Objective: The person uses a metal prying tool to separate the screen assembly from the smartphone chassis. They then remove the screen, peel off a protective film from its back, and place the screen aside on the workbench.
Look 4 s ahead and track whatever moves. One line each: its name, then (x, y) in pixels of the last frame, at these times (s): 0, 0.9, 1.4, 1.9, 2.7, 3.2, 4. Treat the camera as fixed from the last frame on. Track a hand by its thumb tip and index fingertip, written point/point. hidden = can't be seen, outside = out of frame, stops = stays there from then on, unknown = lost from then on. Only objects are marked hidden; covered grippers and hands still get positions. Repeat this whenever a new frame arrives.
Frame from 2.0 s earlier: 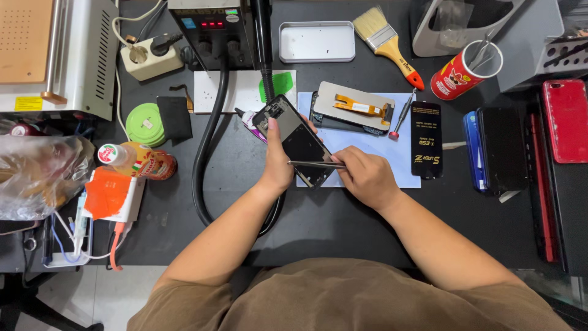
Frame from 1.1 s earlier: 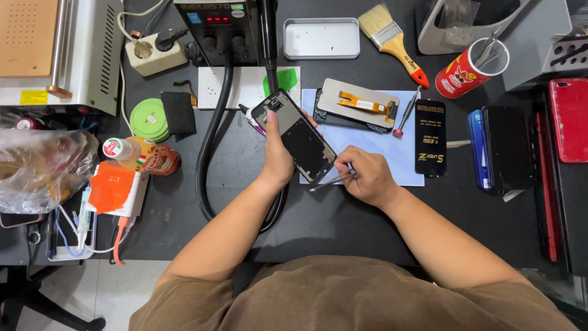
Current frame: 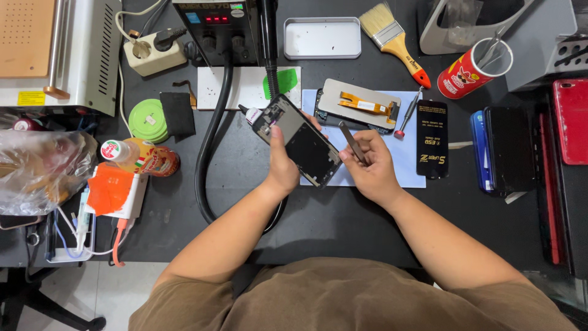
black smartphone chassis: (298, 140) (299, 141) (304, 145) (303, 144) (311, 148) stops
left hand: (272, 126)/(310, 124) (273, 125)/(311, 124) (280, 130)/(315, 126) (279, 129)/(316, 127) (292, 133)/(326, 133) (291, 132)/(324, 137) (299, 136)/(323, 133)

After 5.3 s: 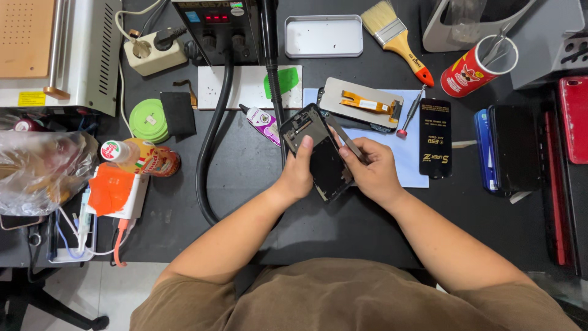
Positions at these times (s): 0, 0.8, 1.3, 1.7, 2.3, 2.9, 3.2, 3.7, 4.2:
black smartphone chassis: (318, 152) (313, 148) (319, 153) (320, 154) (322, 155) (319, 152) (315, 150) (306, 140) (306, 141)
metal tweezers (prying tool): (353, 146) (355, 146) (351, 147) (352, 149) (351, 148) (351, 147) (353, 150) (368, 148) (349, 155)
left hand: (306, 138)/(327, 134) (297, 131)/(326, 131) (309, 141)/(328, 136) (313, 143)/(331, 138) (316, 144)/(330, 136) (315, 142)/(332, 139) (306, 132)/(329, 131) (275, 114)/(320, 120) (293, 126)/(319, 122)
right hand: (342, 151)/(341, 154) (345, 155)/(343, 152) (343, 152)/(343, 154) (343, 153)/(346, 157) (342, 150)/(345, 155) (343, 152)/(343, 149) (352, 151)/(354, 150) (351, 151)/(349, 145) (349, 154)/(349, 152)

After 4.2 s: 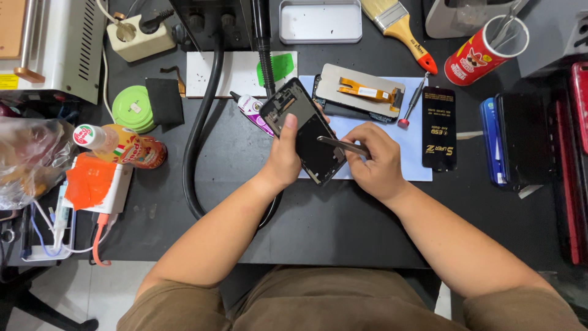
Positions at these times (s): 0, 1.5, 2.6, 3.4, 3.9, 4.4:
black smartphone chassis: (303, 131) (297, 130) (307, 133) (321, 145) stops
metal tweezers (prying tool): (349, 146) (381, 128) (375, 136) (370, 133) stops
left hand: (288, 114)/(317, 110) (260, 101)/(310, 104) (289, 116)/(320, 110) (317, 131)/(338, 126) (310, 127)/(333, 123) (316, 128)/(334, 123)
right hand: (349, 145)/(349, 143) (363, 127)/(359, 141) (346, 141)/(368, 153) stops

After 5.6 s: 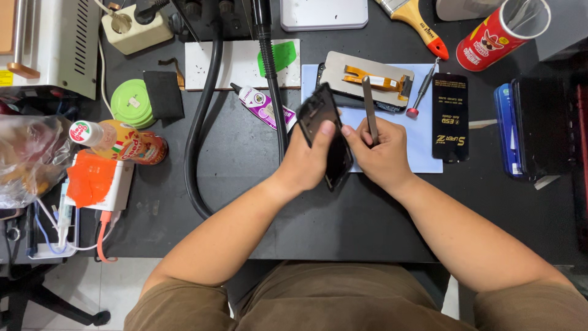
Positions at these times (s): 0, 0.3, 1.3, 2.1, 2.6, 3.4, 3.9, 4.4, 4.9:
black smartphone chassis: (326, 136) (326, 136) (332, 143) (334, 144) (335, 146) (323, 136) (342, 152) (333, 143) (336, 148)
left hand: (329, 122)/(337, 115) (327, 122)/(338, 118) (340, 133)/(349, 128) (339, 131)/(352, 129) (339, 129)/(351, 123) (316, 114)/(336, 115) (350, 138)/(362, 129) (333, 119)/(347, 126) (335, 121)/(355, 128)
right hand: (346, 129)/(374, 146) (346, 128)/(370, 145) (349, 125)/(363, 146) (351, 126)/(363, 145) (354, 123)/(364, 142) (346, 128)/(366, 141) (359, 118)/(370, 138) (352, 127)/(369, 140) (353, 126)/(370, 140)

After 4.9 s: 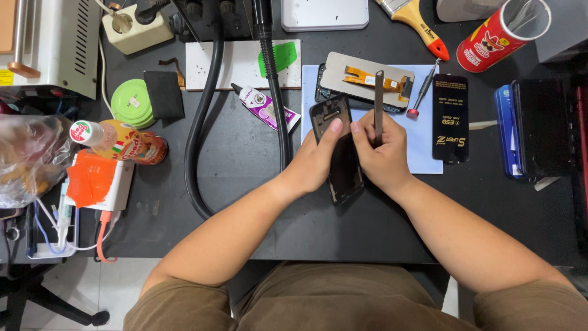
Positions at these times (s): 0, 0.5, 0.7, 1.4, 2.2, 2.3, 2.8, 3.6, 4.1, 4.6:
black smartphone chassis: (337, 148) (335, 144) (341, 153) (342, 154) (348, 162) (347, 162) (326, 140) (329, 145) (319, 136) (316, 134)
metal tweezers (prying tool): (378, 113) (379, 109) (380, 111) (382, 111) (403, 112) (409, 109) (428, 102) (374, 93) (402, 105) (405, 134)
left hand: (336, 120)/(356, 128) (335, 118)/(348, 127) (345, 131)/(357, 130) (348, 135)/(363, 133) (361, 143)/(370, 141) (356, 137)/(371, 135) (307, 109)/(342, 118) (316, 121)/(352, 128) (327, 133)/(337, 117) (323, 125)/(332, 112)
right hand: (354, 125)/(371, 140) (353, 126)/(366, 138) (356, 120)/(373, 138) (360, 119)/(373, 137) (369, 115)/(385, 132) (366, 117)/(385, 129) (365, 117)/(395, 126) (360, 127)/(373, 137) (399, 126)/(390, 129) (417, 137)/(427, 129)

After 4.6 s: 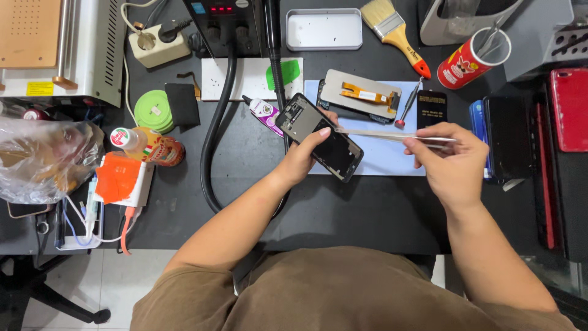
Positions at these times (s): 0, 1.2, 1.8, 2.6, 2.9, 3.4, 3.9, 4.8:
black smartphone chassis: (320, 137) (352, 143) (350, 156) stops
metal tweezers (prying tool): (397, 137) (386, 170) (380, 158) (374, 144) (372, 144) (370, 142) stops
left hand: (327, 130)/(334, 119) (342, 149)/(311, 100) (335, 170)/(347, 153) stops
right hand: (407, 140)/(416, 133) (379, 162)/(377, 153) (398, 162)/(379, 143) (373, 154)/(363, 144) (372, 155)/(360, 145) (367, 146)/(357, 138) (373, 154)/(362, 145) (374, 155)/(362, 146)

